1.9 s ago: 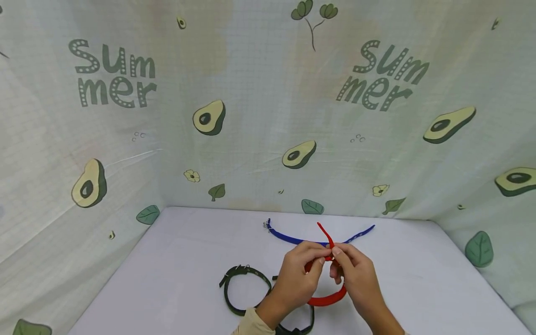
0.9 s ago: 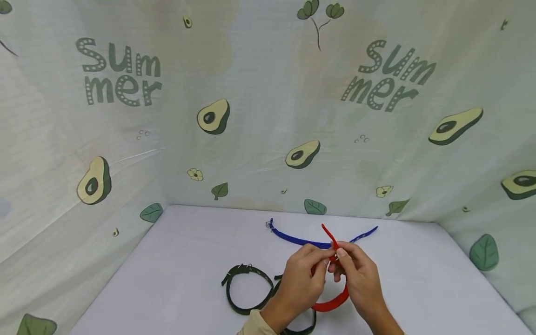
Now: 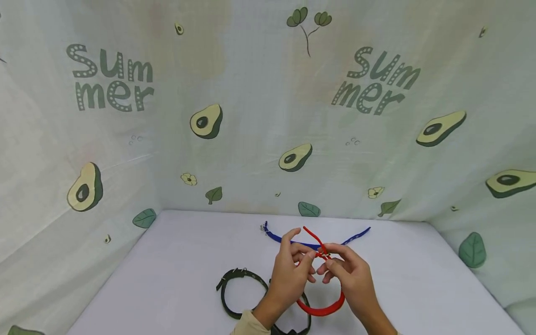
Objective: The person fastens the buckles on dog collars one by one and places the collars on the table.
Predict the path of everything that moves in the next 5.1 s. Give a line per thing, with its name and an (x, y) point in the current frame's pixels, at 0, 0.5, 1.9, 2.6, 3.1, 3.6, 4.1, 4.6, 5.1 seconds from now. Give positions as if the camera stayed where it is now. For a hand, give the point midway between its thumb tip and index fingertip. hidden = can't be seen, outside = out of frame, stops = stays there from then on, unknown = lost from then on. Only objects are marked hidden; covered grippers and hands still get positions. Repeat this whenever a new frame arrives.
red dog collar: (322, 311) (321, 305) (315, 294) (318, 288) (319, 295) (320, 301) (319, 303) (318, 308) (318, 310)
left hand: (312, 244) (315, 247) (316, 251) (324, 255) (324, 257) (326, 258) (326, 257) (324, 257) (317, 260)
right hand: (329, 257) (327, 258) (332, 256) (336, 246) (335, 253) (339, 256) (336, 258) (333, 262) (330, 266)

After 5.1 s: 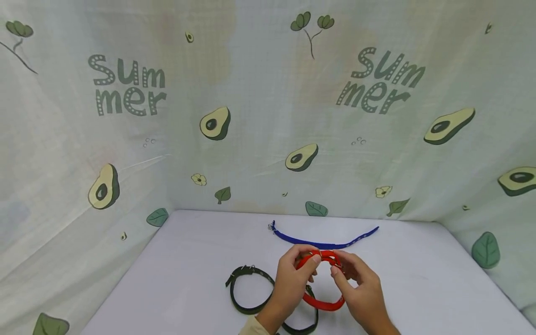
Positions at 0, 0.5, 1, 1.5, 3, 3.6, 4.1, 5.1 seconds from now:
red dog collar: (323, 305) (324, 307) (327, 313) (335, 325) (340, 288) (338, 289) (342, 291) (342, 291)
left hand: (322, 256) (320, 257) (323, 260) (323, 276) (329, 297) (322, 285) (297, 263) (289, 241)
right hand: (336, 263) (336, 265) (335, 265) (336, 274) (354, 300) (350, 300) (356, 268) (367, 239)

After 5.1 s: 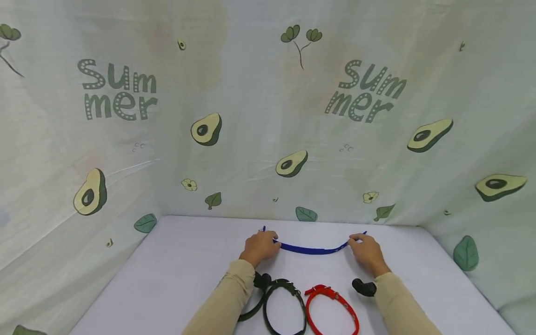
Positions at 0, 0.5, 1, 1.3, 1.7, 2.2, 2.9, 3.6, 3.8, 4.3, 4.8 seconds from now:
blue dog collar: (312, 251) (313, 252) (313, 253) (314, 252) (316, 255) (316, 255) (312, 272) (315, 288) (318, 293) (320, 305) (317, 309)
left hand: (279, 245) (278, 245) (277, 242) (276, 241) (275, 239) (273, 235) (271, 242) (277, 244) (282, 245) (287, 248) (289, 244)
right hand: (354, 243) (353, 247) (356, 248) (359, 248) (360, 248) (361, 248) (355, 253) (357, 249) (352, 250) (342, 249) (329, 250)

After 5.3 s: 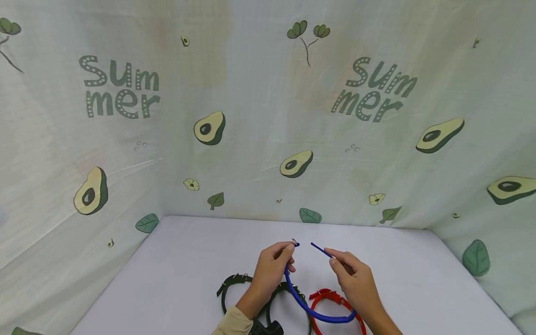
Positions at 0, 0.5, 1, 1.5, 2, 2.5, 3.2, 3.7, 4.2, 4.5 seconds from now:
left hand: (297, 248) (303, 252) (306, 254) (306, 256) (311, 262) (312, 259) (317, 262) (310, 253) stops
right hand: (330, 257) (324, 260) (325, 262) (323, 264) (319, 267) (317, 266) (314, 268) (316, 271) stops

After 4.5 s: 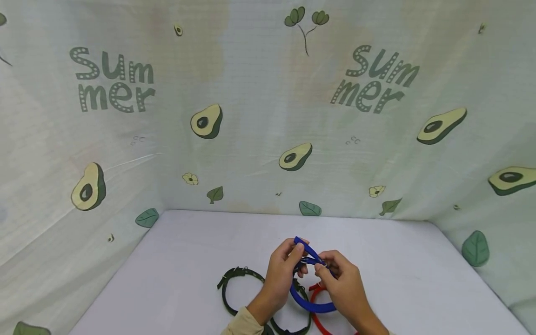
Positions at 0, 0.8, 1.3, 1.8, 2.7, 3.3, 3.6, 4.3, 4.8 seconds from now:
blue dog collar: (317, 308) (318, 309) (318, 306) (317, 308) (313, 314) (315, 316) (318, 318) (317, 295) (318, 279)
left hand: (309, 247) (321, 259) (321, 258) (321, 256) (321, 257) (316, 254) (318, 255) (307, 248) (300, 243)
right hand: (319, 266) (333, 252) (338, 244) (337, 247) (333, 258) (323, 256) (319, 258) (319, 261) (323, 263)

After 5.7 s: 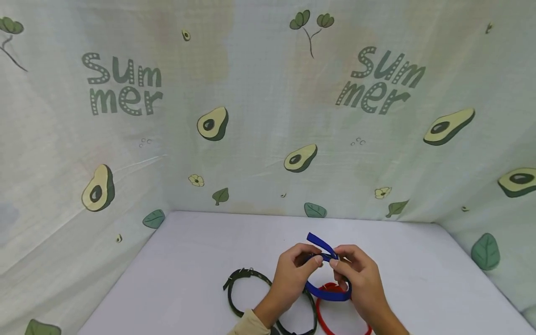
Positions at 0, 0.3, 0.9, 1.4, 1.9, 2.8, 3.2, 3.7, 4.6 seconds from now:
blue dog collar: (327, 296) (329, 296) (329, 303) (324, 308) (323, 309) (326, 307) (321, 307) (318, 311) (315, 313)
right hand: (335, 259) (336, 256) (334, 253) (328, 256) (328, 257) (337, 256) (338, 258) (340, 250) (340, 247)

